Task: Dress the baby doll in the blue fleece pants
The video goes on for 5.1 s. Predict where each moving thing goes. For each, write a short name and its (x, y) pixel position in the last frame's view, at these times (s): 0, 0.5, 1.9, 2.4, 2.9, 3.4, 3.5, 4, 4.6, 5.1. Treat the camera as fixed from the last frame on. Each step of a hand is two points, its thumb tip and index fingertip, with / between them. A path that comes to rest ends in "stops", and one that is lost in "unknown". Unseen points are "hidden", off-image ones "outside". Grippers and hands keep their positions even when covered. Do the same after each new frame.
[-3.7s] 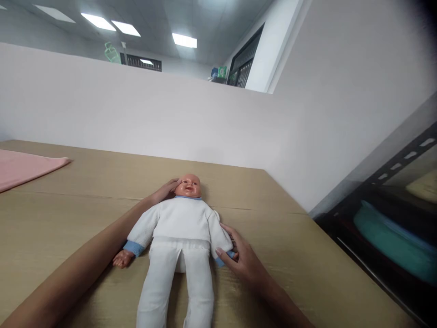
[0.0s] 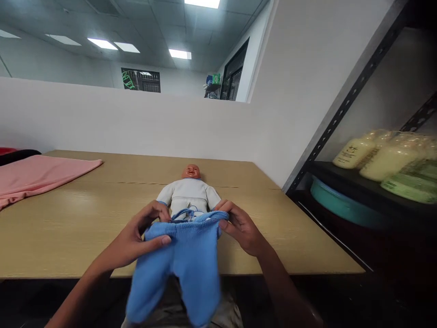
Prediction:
blue fleece pants: (181, 260) (194, 255) (204, 280) (182, 294) (183, 295) (180, 293) (182, 290) (187, 271) (188, 264) (190, 248)
left hand: (170, 236)/(165, 224) (179, 240)/(179, 227) (166, 260)/(187, 207) (184, 250)/(194, 236) (165, 289)/(178, 289) (148, 317)/(173, 306) (155, 302)/(178, 293) (178, 265)/(180, 256) (174, 252)/(174, 245) (175, 237)/(177, 226)
right hand: (220, 220)/(221, 223) (213, 217)/(215, 220) (174, 222)/(182, 221) (202, 317)/(188, 275) unknown

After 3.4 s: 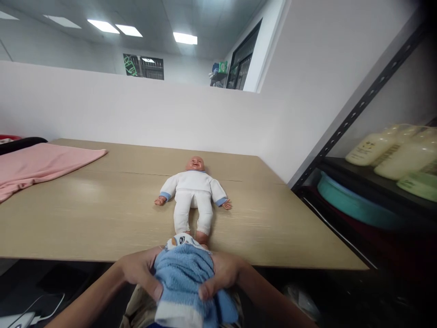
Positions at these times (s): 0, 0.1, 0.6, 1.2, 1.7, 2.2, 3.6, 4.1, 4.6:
blue fleece pants: (184, 281) (187, 278) (191, 260) (192, 254) (194, 238) (198, 224) (205, 209) (209, 210) (205, 207)
left hand: (154, 303)/(177, 292) (160, 289)/(182, 281) (183, 255)/(184, 246) (178, 241)/(178, 235) (179, 228)/(181, 217) (180, 219)/(184, 207) (206, 196)/(204, 196) (204, 204)/(202, 205) (199, 206)/(200, 203)
right hand: (202, 320)/(175, 279) (205, 326)/(168, 285) (188, 252)/(183, 235) (193, 242)/(189, 230) (196, 229)/(192, 216) (198, 221)/(196, 212) (210, 197)/(209, 194) (214, 194)/(209, 200) (222, 193)/(213, 199)

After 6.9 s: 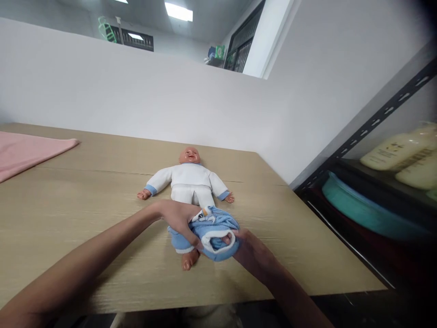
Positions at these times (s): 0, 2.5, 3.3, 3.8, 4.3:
blue fleece pants: (205, 231) (202, 227) (203, 226) (198, 220) (199, 222)
right hand: (227, 227)/(222, 237) (220, 240)/(217, 218) (227, 240)/(213, 220) (217, 219)/(209, 207) (221, 222)/(213, 208)

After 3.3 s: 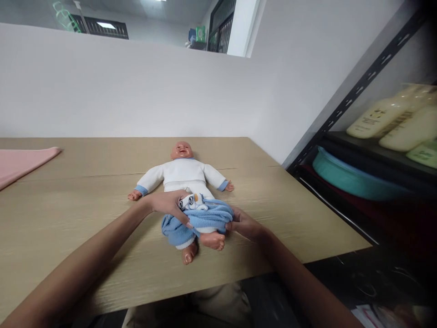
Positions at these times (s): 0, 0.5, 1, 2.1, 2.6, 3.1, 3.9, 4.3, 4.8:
blue fleece pants: (198, 217) (193, 211) (194, 213) (195, 214) (196, 216) (197, 216) (190, 207) stops
left hand: (191, 228)/(187, 215) (191, 222)/(198, 207) (196, 228)/(205, 204) (194, 224)/(194, 208) (206, 224)/(201, 206) unknown
right hand: (222, 226)/(208, 209) (212, 208)/(203, 197) (215, 210)/(207, 197) (214, 212)/(207, 199) (219, 211)/(211, 197) (210, 189)/(209, 192) (199, 178)/(203, 181) unknown

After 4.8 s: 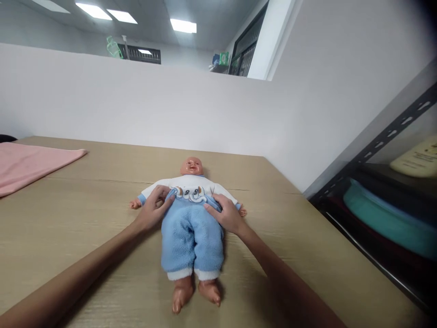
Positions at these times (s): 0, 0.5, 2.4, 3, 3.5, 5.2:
left hand: (176, 194)/(173, 196) (175, 199)/(174, 204) (168, 189)/(172, 192) (167, 189)/(168, 193) (166, 193)/(169, 196) (174, 174)/(172, 180)
right hand: (204, 202)/(210, 206) (213, 197)/(209, 199) (222, 195)/(216, 199) (209, 178)/(213, 177) (162, 193)/(155, 191) (182, 179)/(188, 178)

